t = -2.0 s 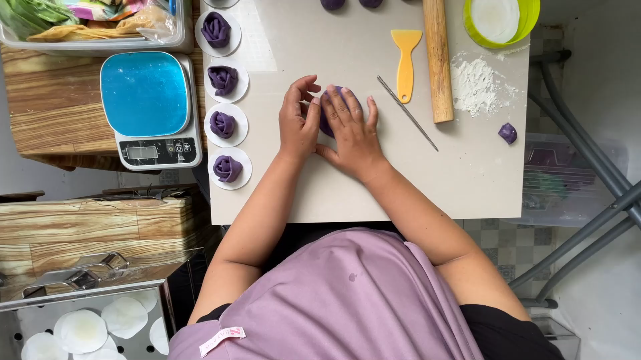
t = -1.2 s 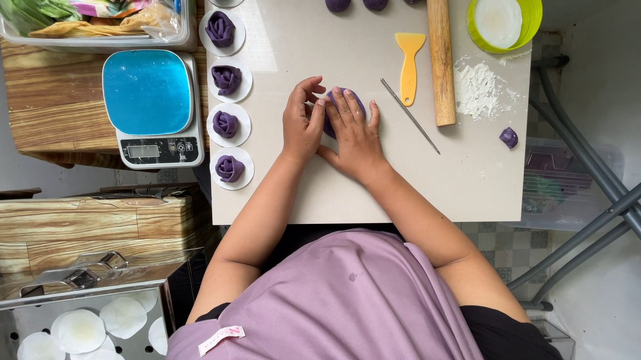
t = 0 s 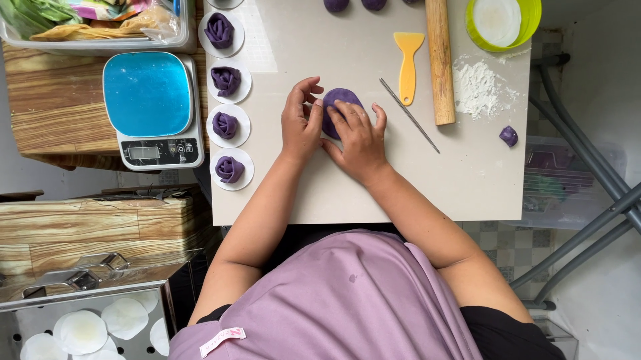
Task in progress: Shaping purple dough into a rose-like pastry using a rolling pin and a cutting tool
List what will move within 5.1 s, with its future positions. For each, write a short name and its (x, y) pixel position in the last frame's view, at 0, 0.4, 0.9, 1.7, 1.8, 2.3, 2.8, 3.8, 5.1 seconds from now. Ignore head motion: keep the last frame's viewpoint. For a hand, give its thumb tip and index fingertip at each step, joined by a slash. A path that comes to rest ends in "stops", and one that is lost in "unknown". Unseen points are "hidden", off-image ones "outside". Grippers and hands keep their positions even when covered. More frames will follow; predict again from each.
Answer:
right hand: (316, 142)/(329, 110) (317, 140)/(326, 118) (317, 137)/(325, 125) (313, 140)/(322, 126) (312, 142)/(321, 123) (310, 146)/(322, 110) (310, 144)/(324, 102) (315, 142)/(332, 98) (313, 150)/(322, 109)

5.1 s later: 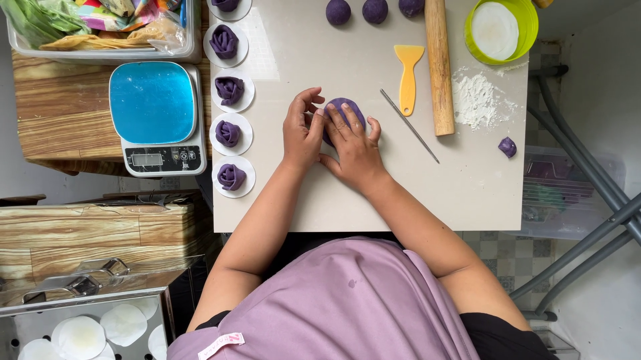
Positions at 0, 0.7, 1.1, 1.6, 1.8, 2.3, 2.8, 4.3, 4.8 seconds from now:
left hand: (319, 111)/(320, 90) (319, 111)/(321, 90) (343, 125)/(349, 104) (382, 162)/(367, 107) (382, 162)/(367, 110) (372, 174)/(347, 124) (375, 194)/(351, 135) (380, 168)/(348, 120) (377, 159)/(345, 107)
right hand: (314, 159)/(324, 119) (316, 154)/(323, 129) (336, 154)/(335, 140) (356, 160)/(350, 133) (358, 161)/(352, 134) (350, 160)/(357, 130) (351, 163)/(352, 125) (350, 153)/(350, 106) (342, 154)/(344, 108)

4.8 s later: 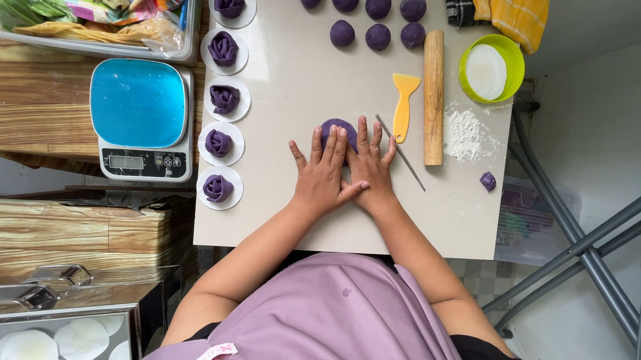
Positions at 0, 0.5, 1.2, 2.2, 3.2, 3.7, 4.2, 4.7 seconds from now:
wooden rolling pin: (434, 98) (434, 98) (434, 98) (434, 98) (409, 101) (343, 143) (343, 168) (341, 138)
left hand: (369, 185)/(342, 131) (370, 180)/(344, 125) (363, 175)/(334, 125) (354, 173)/(327, 128) (355, 173)/(323, 128) (334, 121)/(305, 84) (332, 192)/(307, 149) (336, 120)/(303, 80)
right hand: (334, 175)/(340, 131) (336, 156)/(338, 125) (336, 156)/(348, 123) (337, 157)/(357, 127) (414, 150)/(431, 116) (344, 159)/(364, 116) (341, 204)/(363, 162) (354, 124)/(359, 97)

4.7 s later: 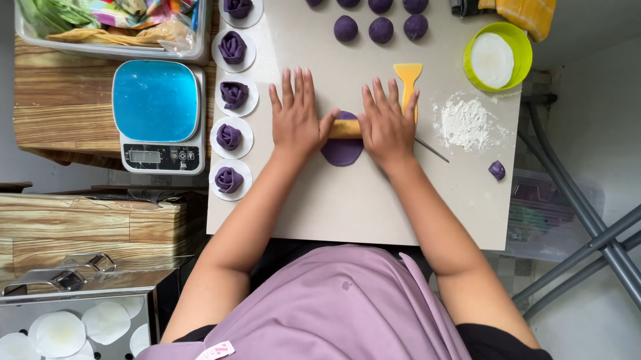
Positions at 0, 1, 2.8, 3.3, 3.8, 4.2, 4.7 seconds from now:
wooden rolling pin: (347, 129) (342, 131) (350, 154) (351, 155) (349, 159) (350, 157) (348, 130)
left hand: (341, 110)/(308, 72) (336, 123)/(305, 89) (336, 177)/(319, 141) (336, 177)/(319, 140) (335, 177)/(322, 143) (337, 174)/(323, 142) (341, 113)/(315, 74)
right hand: (358, 114)/(363, 87) (346, 120)/(356, 93) unknown

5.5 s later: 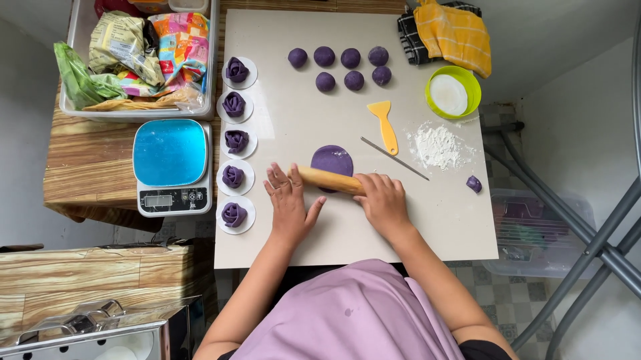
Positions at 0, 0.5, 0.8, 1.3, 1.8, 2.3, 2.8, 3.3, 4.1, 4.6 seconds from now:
flattened purple dough disc: (332, 167) (332, 167) (332, 169) (333, 171) (332, 173) (333, 174) (340, 166) (345, 168) (345, 169) (339, 166)
wooden rolling pin: (340, 183) (379, 156) (384, 142) (387, 138) stops
left hand: (326, 198)/(296, 164) (336, 191)/(312, 159) (340, 162)/(329, 137) (337, 153)/(335, 152) (340, 159)/(338, 146) (335, 159)/(334, 158) (334, 153)/(337, 150) (332, 158)/(331, 155) (338, 160)/(338, 160) (339, 161)/(337, 155)
right hand: (355, 196)/(356, 175) (384, 174)/(394, 158) (389, 160)/(393, 143) (370, 164)/(366, 154) (337, 161)/(341, 161) (333, 171)/(341, 152) (349, 164)/(350, 164) (353, 154)/(351, 149) (349, 160)/(349, 153) (344, 161)/(344, 161)

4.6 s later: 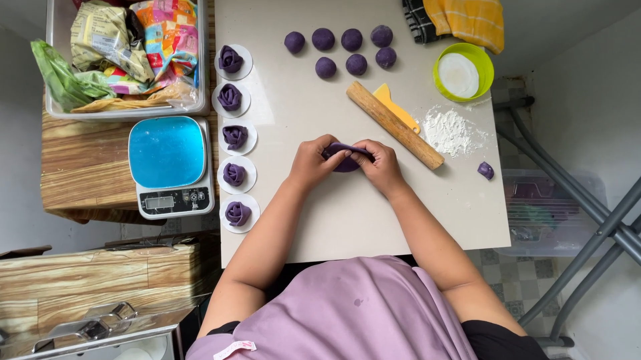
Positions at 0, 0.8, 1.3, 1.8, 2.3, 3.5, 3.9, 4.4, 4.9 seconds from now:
left hand: (345, 153)/(342, 147) (342, 147)/(346, 149) (340, 146)/(335, 148) (340, 146)/(340, 148) (336, 143)/(335, 145) (336, 144)/(337, 146) (329, 139)/(332, 142) (341, 147)/(337, 140) (338, 145)/(344, 148)
right hand: (350, 152)/(351, 152) (361, 148)/(360, 149) (350, 134)/(348, 137) (345, 142)/(344, 144) (336, 148)/(340, 146) (341, 146)/(341, 151) (338, 149)/(340, 137) (347, 141)/(348, 145) (345, 141)/(346, 146)

